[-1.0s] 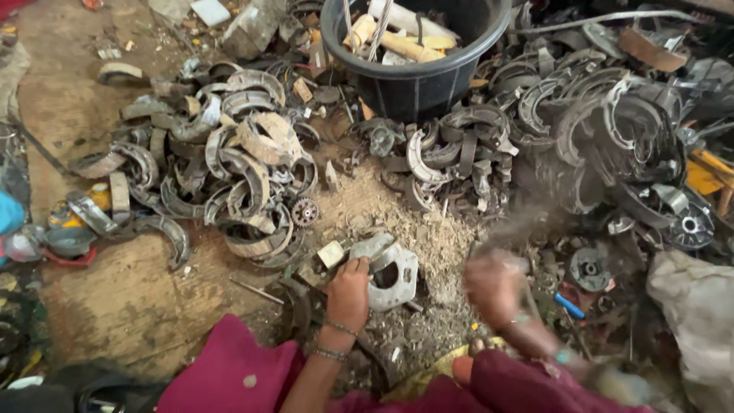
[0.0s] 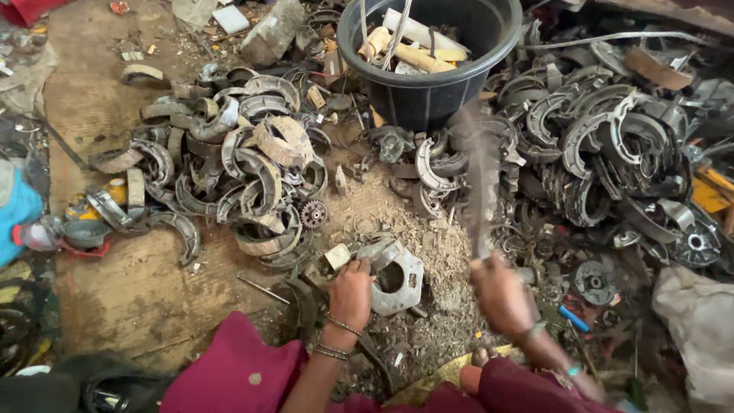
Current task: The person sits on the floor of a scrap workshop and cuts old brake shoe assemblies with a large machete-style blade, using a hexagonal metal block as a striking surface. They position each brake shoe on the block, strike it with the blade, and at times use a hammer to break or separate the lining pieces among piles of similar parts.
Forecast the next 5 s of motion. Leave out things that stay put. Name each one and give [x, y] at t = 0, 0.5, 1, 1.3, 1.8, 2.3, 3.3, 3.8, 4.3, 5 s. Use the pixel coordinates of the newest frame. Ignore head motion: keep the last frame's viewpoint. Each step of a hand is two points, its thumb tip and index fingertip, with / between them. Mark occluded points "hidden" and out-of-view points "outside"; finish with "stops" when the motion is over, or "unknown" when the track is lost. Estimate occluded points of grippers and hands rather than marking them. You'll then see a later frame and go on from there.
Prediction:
large machete-style blade: [482, 189] [423, 236] [544, 236] [475, 193] [420, 243] [465, 222] [525, 168] [426, 223] [407, 248] [419, 246]
right hand: [477, 261]/[477, 266] [440, 289]/[448, 279] [506, 268]/[507, 264] [473, 269]/[474, 274] [442, 296]/[450, 286] [492, 267]/[502, 258] [497, 267]/[497, 268] [448, 288]/[455, 282] stops

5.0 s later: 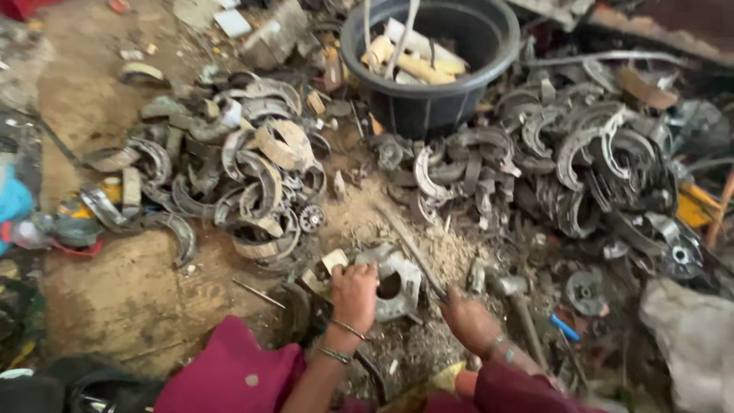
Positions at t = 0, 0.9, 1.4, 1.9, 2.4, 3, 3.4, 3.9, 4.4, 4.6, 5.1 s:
large machete-style blade: [413, 252] [564, 180] [420, 217] [415, 245] [523, 243] [578, 280] [565, 179] [447, 224] [421, 255] [459, 210] [432, 253]
right hand: [439, 295]/[446, 286] [500, 270]/[499, 269] [447, 287]/[452, 290] [449, 298]/[455, 290] [464, 291]/[465, 288] [475, 282]/[476, 277] [498, 261]/[497, 260] [454, 289]/[462, 283] [446, 297]/[449, 296] [464, 284]/[471, 284] [441, 305]/[452, 294]

